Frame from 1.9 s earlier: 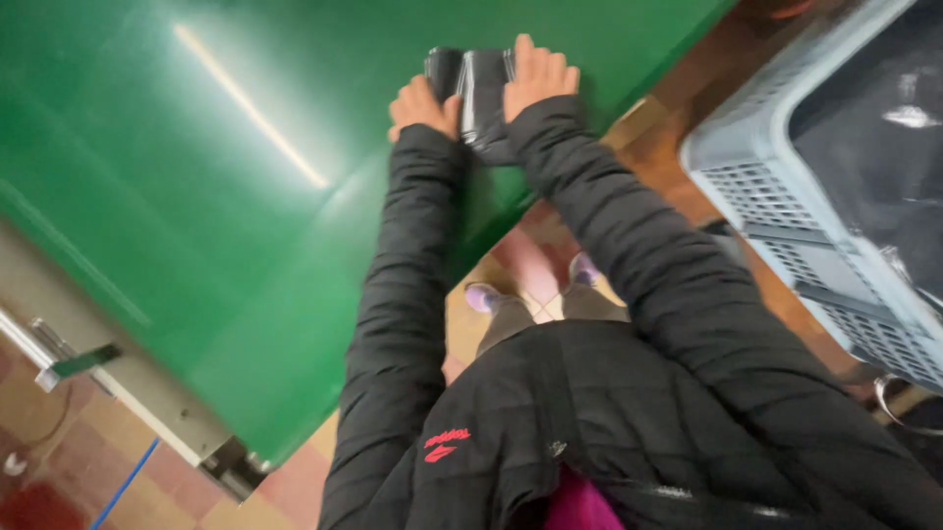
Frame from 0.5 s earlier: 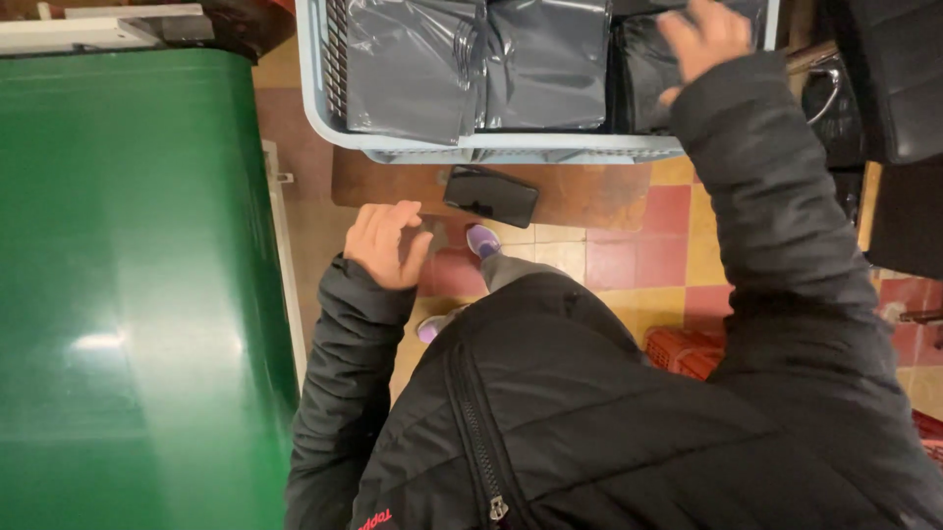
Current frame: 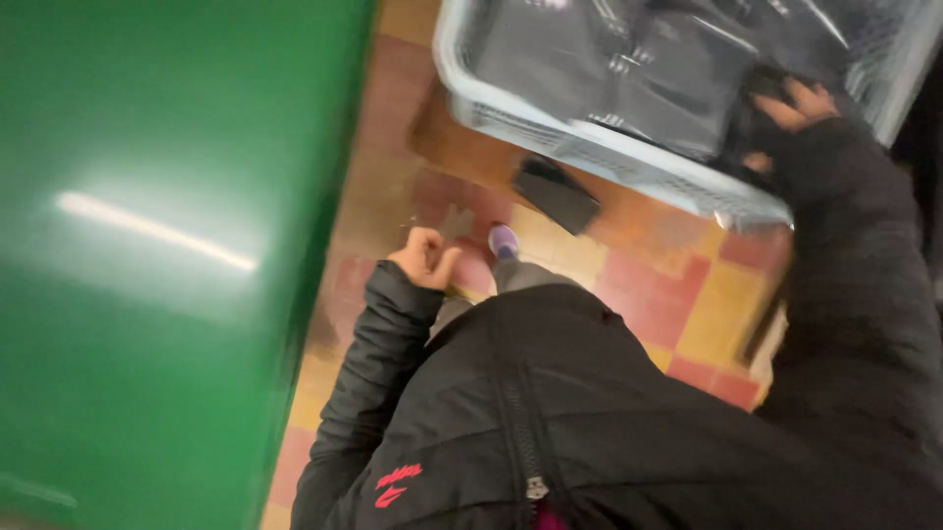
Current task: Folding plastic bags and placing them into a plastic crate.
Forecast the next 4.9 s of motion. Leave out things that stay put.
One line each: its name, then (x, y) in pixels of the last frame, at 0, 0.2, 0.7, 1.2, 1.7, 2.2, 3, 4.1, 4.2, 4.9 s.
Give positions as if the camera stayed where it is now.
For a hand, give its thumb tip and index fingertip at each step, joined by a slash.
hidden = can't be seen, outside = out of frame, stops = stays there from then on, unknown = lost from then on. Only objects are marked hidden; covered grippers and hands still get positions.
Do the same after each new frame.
folded black plastic bag bundle: (766, 130) (827, 165) hidden hidden hidden hidden hidden hidden hidden hidden
black plastic bag: hidden hidden outside (383, 45) (360, 54) (305, 115) (280, 84) (323, 107) (344, 102) (337, 117)
left hand: (455, 250)/(436, 245) (441, 260)/(423, 273) (418, 276)/(413, 279) (437, 246)/(424, 222) (413, 253)/(408, 238) (281, 261)/(281, 250) (121, 146)/(101, 143) (336, 213)/(332, 202) (355, 207)/(356, 200) (271, 185)/(258, 192)
right hand: (742, 148)/(753, 84) (784, 120)/(795, 95) (499, 108)/(503, 74) (543, 55)/(553, 24) (561, 29)/outside (452, 12)/(441, 10) outside (339, 186)/(306, 173) (360, 196)/(332, 193) (411, 100)/(406, 79)

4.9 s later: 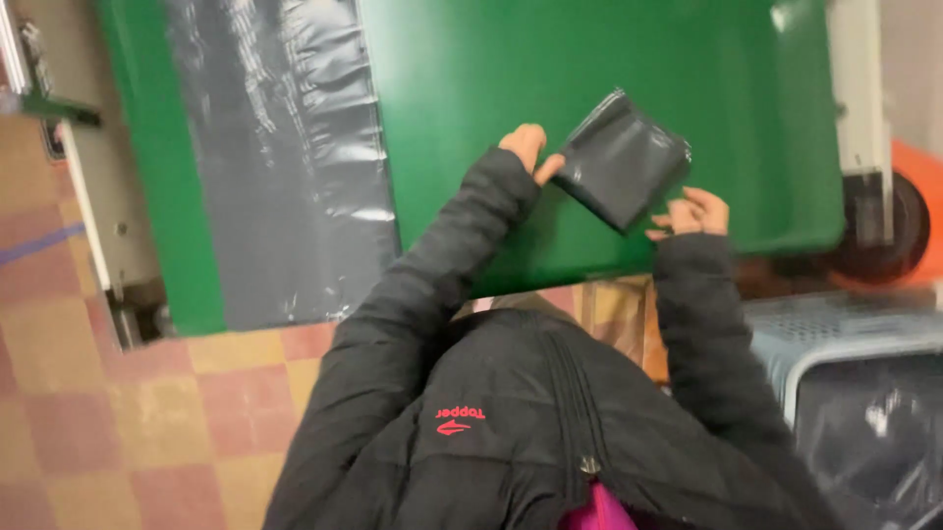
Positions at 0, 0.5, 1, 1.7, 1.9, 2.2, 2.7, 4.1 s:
black plastic bag: (622, 162) (692, 175) stops
black plastic bag: (287, 155) (370, 179) (440, 159) (433, 127) (435, 129) (425, 118) (425, 153) (643, 139)
left hand: (557, 155)/(535, 144) (390, 316)/(380, 258) (340, 301)/(338, 288) (332, 40)/(320, 31) (335, 38)/(320, 34) (356, 63)/(382, 80) (347, 179)/(308, 139) (604, 121)/(596, 105)
right hand: (672, 209)/(681, 194) (438, 307)/(427, 243) (518, 288)/(515, 276) (472, 46)/(478, 5) (468, 44)/(485, 4) (453, 43)/(450, 28) (480, 183)/(469, 171) (671, 144)/(706, 128)

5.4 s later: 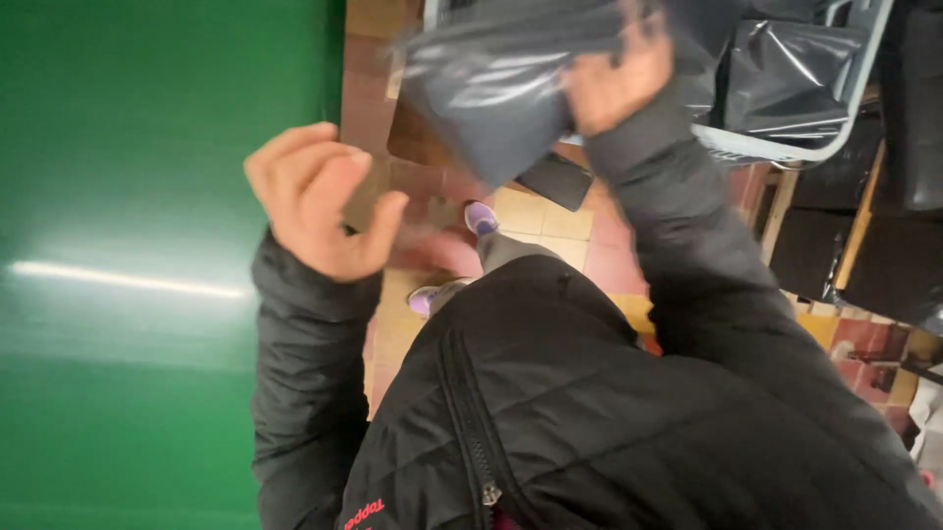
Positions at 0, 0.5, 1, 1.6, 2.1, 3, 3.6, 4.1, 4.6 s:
black plastic bag: (494, 96) (760, 39) (760, 39) (760, 39) (760, 39) hidden hidden hidden hidden
black plastic bag: (494, 85) (760, 32) (760, 32) (760, 32) (760, 32) (760, 32) hidden hidden hidden
black plastic bag: hidden hidden hidden hidden (213, 118) (292, 121) (166, 137) (145, 53) (98, 15)
black smartphone: (557, 181) (557, 181) (571, 127) (585, 124) (590, 176) (590, 176) (590, 176) hidden hidden
left hand: (391, 178)/(365, 153) (555, 159)/(549, 135) (442, 195)/(426, 206) (389, 213)/(365, 211) (363, 214)/(307, 186) (355, 186)/(337, 173) (311, 253)/(309, 240) (35, 91)/(16, 88) outside
right hand: (572, 72)/(575, 63) (823, 95)/(864, 60) (566, 162)/(598, 103) (549, 169)/(569, 119) (441, 185)/(434, 138) (426, 139)/(415, 120) (401, 30)/(376, 0) outside outside

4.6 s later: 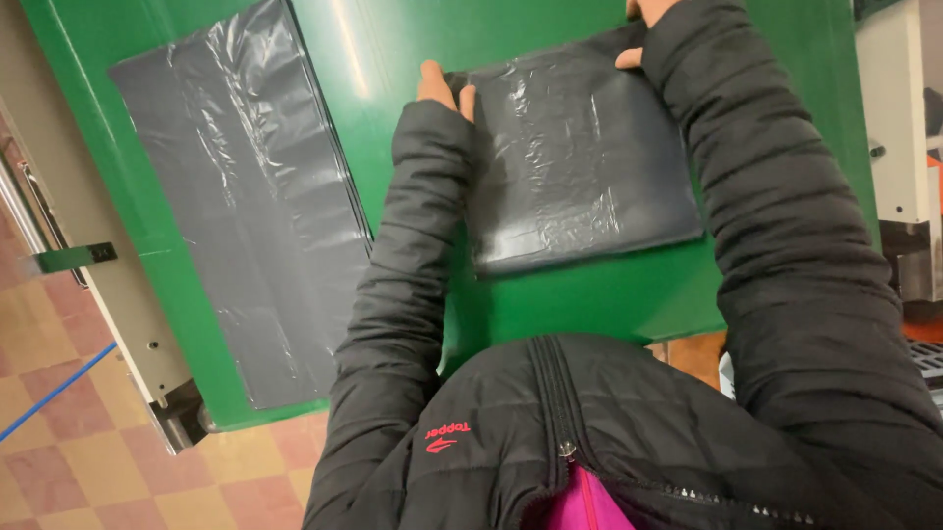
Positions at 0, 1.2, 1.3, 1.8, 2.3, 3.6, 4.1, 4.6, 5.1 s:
black plastic bag: (578, 152) (595, 198) (608, 199) (637, 200) (622, 241) stops
black plastic bag: (248, 199) (248, 199) (248, 199) (248, 199) (248, 199) (326, 234) (329, 210) (322, 263) (336, 284)
left hand: (468, 88)/(439, 76) (538, 260)/(535, 244) (542, 264)/(541, 257) (582, 179)/(577, 187) (471, 313)/(435, 276) (264, 190)/(247, 180) (262, 171)/(244, 168) (236, 260)/(293, 229) (321, 335)/(317, 333)
right hand: (617, 58)/(638, 6) (662, 215)/(656, 205) (618, 247)/(616, 237) (663, 218)/(647, 202) (582, 281)/(579, 259) (382, 136)/(390, 121) (381, 125)/(382, 94) (399, 266)/(384, 266) (377, 329)/(343, 300)

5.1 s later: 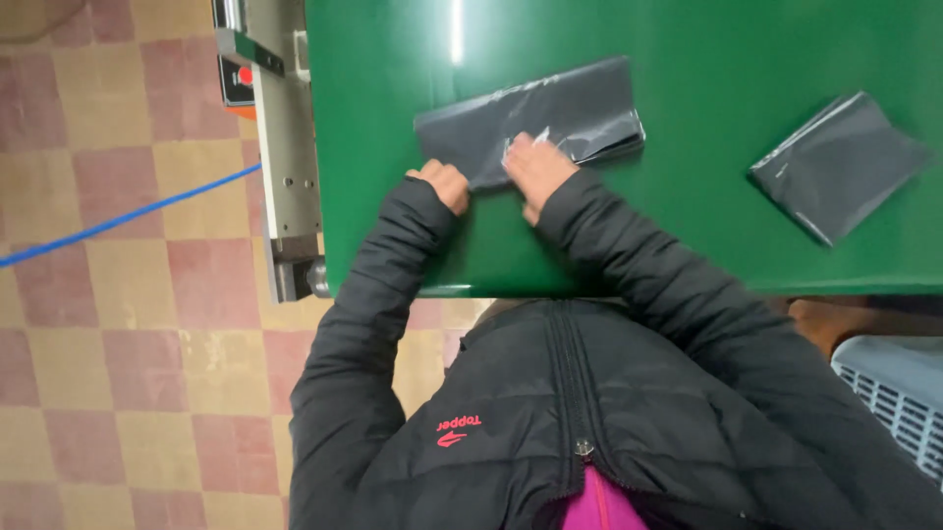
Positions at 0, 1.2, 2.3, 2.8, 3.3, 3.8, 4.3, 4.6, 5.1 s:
black plastic bag: (837, 166) (837, 166) (807, 129) outside (932, 482) outside hidden hidden hidden
black plastic bag: (530, 125) (716, 141) (800, 119) outside (942, 481) outside hidden hidden hidden
black plastic bag: hidden hidden hidden hidden hidden (469, 130) (469, 130) (469, 130) (453, 119)
left hand: (460, 199)/(454, 196) (674, 152)/(671, 135) (751, 96)/(756, 74) outside (891, 329)/(929, 320) (786, 304)/(802, 290) (659, 263)/(661, 218) (536, 257)/(513, 201) (515, 230)/(511, 216)
right hand: (532, 200)/(509, 158) (741, 158)/(781, 133) (842, 144)/outside outside outside outside outside (636, 248)/(632, 211) (533, 229)/(511, 197)

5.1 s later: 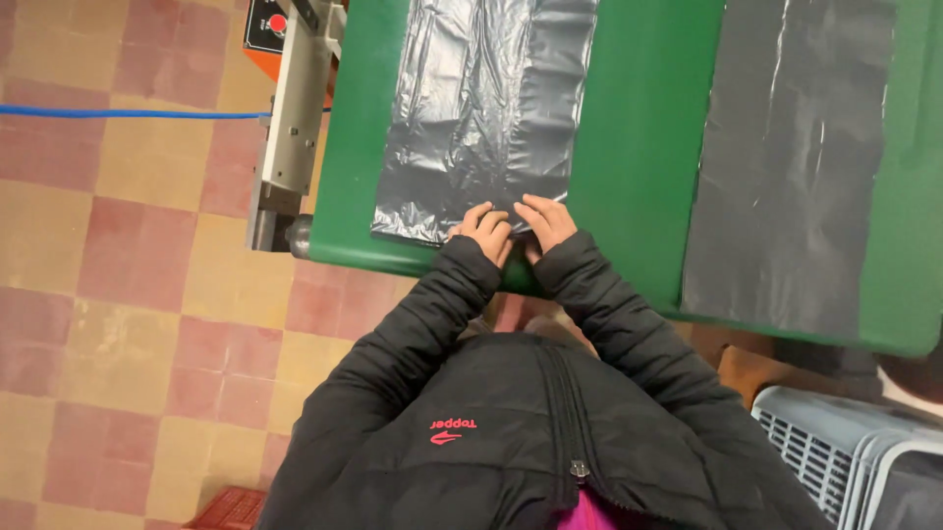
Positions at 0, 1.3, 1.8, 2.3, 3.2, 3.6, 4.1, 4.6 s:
black plastic bag: (483, 118) (498, 63) (485, 77) (490, 104) (531, 144) (498, 138) stops
black plastic bag: (791, 165) (791, 165) (791, 165) (791, 165) (791, 165) (791, 165) (768, 173) (728, 118)
left hand: (509, 242)/(507, 227) outside (357, 26)/(418, 32) (423, 151)/(426, 118) (507, 114)/(485, 114) (643, 290)/(680, 247) (673, 272)/(675, 264) (676, 28)/(662, 15)
right hand: (531, 241)/(520, 205) (561, 8)/outside (550, 100)/(542, 85) (534, 150)/(529, 127) (558, 213)/(540, 221) (660, 288)/(655, 284) (795, 318)/(796, 307) (815, 74)/(834, 63)

